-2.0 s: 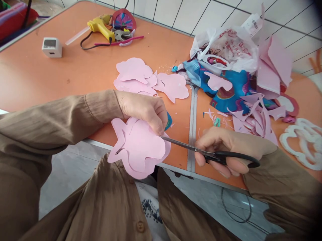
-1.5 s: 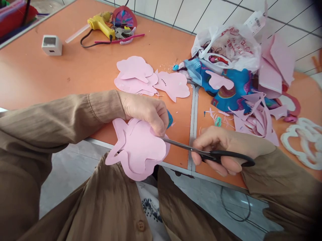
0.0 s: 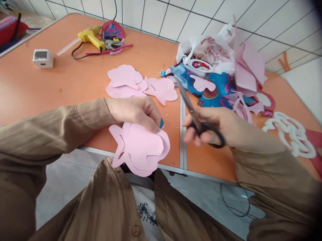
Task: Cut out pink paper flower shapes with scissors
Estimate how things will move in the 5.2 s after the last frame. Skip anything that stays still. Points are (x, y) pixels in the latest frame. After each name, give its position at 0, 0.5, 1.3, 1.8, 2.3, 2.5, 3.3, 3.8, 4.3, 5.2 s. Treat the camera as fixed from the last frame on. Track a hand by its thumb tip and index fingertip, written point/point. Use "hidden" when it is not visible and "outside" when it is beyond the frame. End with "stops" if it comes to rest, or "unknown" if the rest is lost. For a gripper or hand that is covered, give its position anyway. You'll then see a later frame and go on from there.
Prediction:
black-handled scissors: (197, 120) (179, 117) (204, 134) (198, 141) (196, 142) (196, 142) (198, 141) (196, 142) stops
layered pink paper flower with blue fabric backing: (141, 146) (142, 142) (143, 131) stops
left hand: (157, 134)/(146, 135) (159, 132)/(150, 135) (157, 114)/(145, 118) (157, 116)/(145, 119) (157, 117)/(145, 120) (157, 117)/(145, 120) (157, 118)/(148, 121) (157, 119)/(148, 122) (157, 119)/(149, 122) (157, 119)/(152, 122)
right hand: (190, 143)/(184, 129) (168, 133)/(166, 120) (193, 142)/(182, 134) (191, 151)/(180, 143) (189, 153)/(177, 144) (189, 154)/(178, 145) (196, 155)/(185, 149) (188, 156)/(181, 148) (187, 155)/(181, 148) (190, 155)/(183, 150)

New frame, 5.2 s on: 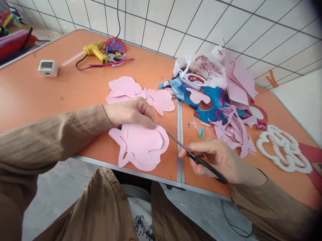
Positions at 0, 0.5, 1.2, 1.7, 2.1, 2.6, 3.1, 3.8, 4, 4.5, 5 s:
black-handled scissors: (192, 155) (192, 155) (191, 154) (191, 154) (195, 153) (192, 155) (191, 155) (193, 131) (183, 121) (168, 119) (181, 111)
layered pink paper flower with blue fabric backing: (140, 144) (140, 144) (140, 144) (138, 143) (138, 143) (139, 144) (139, 144) (140, 145) (139, 148) (140, 149) (149, 139)
left hand: (155, 130)/(149, 133) (155, 131)/(148, 133) (154, 131)/(149, 133) (154, 130)/(145, 133) (154, 131)/(146, 134) (154, 130)/(144, 132) (156, 132)/(147, 133) (156, 131)/(144, 134) (157, 137)/(148, 140) (157, 139)/(149, 141) (157, 122)/(146, 126)
right hand: (187, 168)/(181, 162) (186, 167)/(180, 162) (184, 168)/(179, 161) (185, 169)/(180, 162) (191, 166)/(183, 161) (186, 168)/(181, 163) (184, 167)/(179, 161) (183, 148)/(180, 136) (169, 139)/(172, 126) (159, 136)/(158, 122) (167, 129)/(168, 116)

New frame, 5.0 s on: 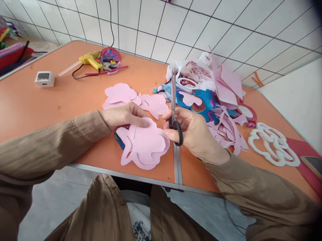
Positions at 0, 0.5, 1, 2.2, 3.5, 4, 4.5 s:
black-handled scissors: (174, 115) (174, 116) (174, 116) (172, 118) (170, 120) (169, 121) (168, 122)
left hand: (152, 127)/(142, 131) (154, 129)/(147, 132) (155, 135)/(147, 137) (154, 127)/(135, 131) (152, 131)/(155, 129) (153, 131)/(158, 131) (152, 133)/(156, 130)

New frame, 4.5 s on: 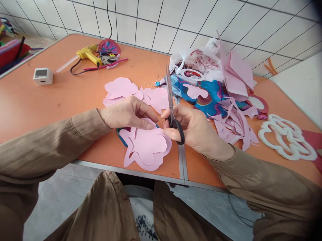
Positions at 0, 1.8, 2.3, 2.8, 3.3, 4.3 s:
black-handled scissors: (172, 116) (180, 116) (195, 136) (193, 138) stops
left hand: (154, 129)/(159, 125) (153, 127)/(140, 128) (153, 126)/(138, 127) (153, 126)/(142, 129) stops
right hand: (163, 133)/(162, 120) (177, 131)/(171, 125) (191, 147)/(179, 140) (190, 149)/(179, 144) (191, 148)/(181, 142) (191, 148)/(182, 143)

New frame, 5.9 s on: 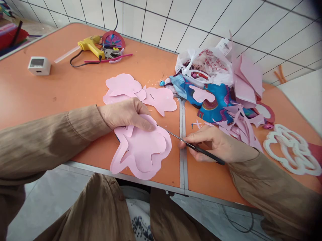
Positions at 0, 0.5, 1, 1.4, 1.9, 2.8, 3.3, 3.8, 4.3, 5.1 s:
black-handled scissors: (191, 145) (190, 145) (190, 146) (189, 147) (189, 146) (190, 146) (190, 144) (189, 142) (191, 123) (201, 146)
layered pink paper flower with blue fabric backing: (142, 147) (141, 148) (139, 149) (137, 149) (139, 149) (137, 147) (138, 147) (140, 145) (143, 142) (142, 141)
left hand: (156, 130)/(146, 133) (155, 132)/(145, 134) (153, 134)/(145, 136) (152, 136)/(144, 135) (155, 134)/(146, 134) (152, 133)/(145, 134) (153, 132)/(146, 134) (154, 130)/(145, 132) (157, 126)/(145, 129) (156, 125)/(141, 128)
right hand: (187, 158)/(180, 151) (188, 158)/(179, 151) (188, 160)/(179, 152) (188, 162)/(177, 152) (188, 160)/(177, 150) (189, 161)/(180, 152) (188, 159)/(179, 152) (187, 155)/(176, 146) (188, 136)/(179, 129) (210, 168)/(196, 158)

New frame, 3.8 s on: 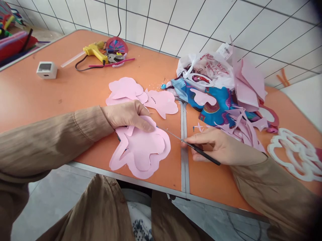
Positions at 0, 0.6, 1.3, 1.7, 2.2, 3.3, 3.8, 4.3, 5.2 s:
black-handled scissors: (190, 145) (193, 126) (202, 149) (200, 151) (199, 156) (195, 158) (193, 158) stops
layered pink paper flower with blue fabric backing: (141, 147) (145, 144) (143, 143) (144, 145) (140, 152) (138, 155) (137, 156) stops
left hand: (156, 132)/(146, 134) (158, 129)/(147, 131) (157, 128)/(143, 130) (158, 131)/(146, 132) (157, 140)/(149, 141) (157, 142)/(150, 143) (157, 145)/(151, 145) (155, 147)/(148, 147) (157, 147)/(146, 146)
right hand: (189, 158)/(178, 148) (189, 139)/(180, 132) (212, 171)/(198, 161) (211, 169)/(194, 164) (208, 179)/(192, 168) (214, 174)/(189, 170) (205, 175)/(187, 170) (199, 181)/(185, 172) (198, 180)/(185, 171)

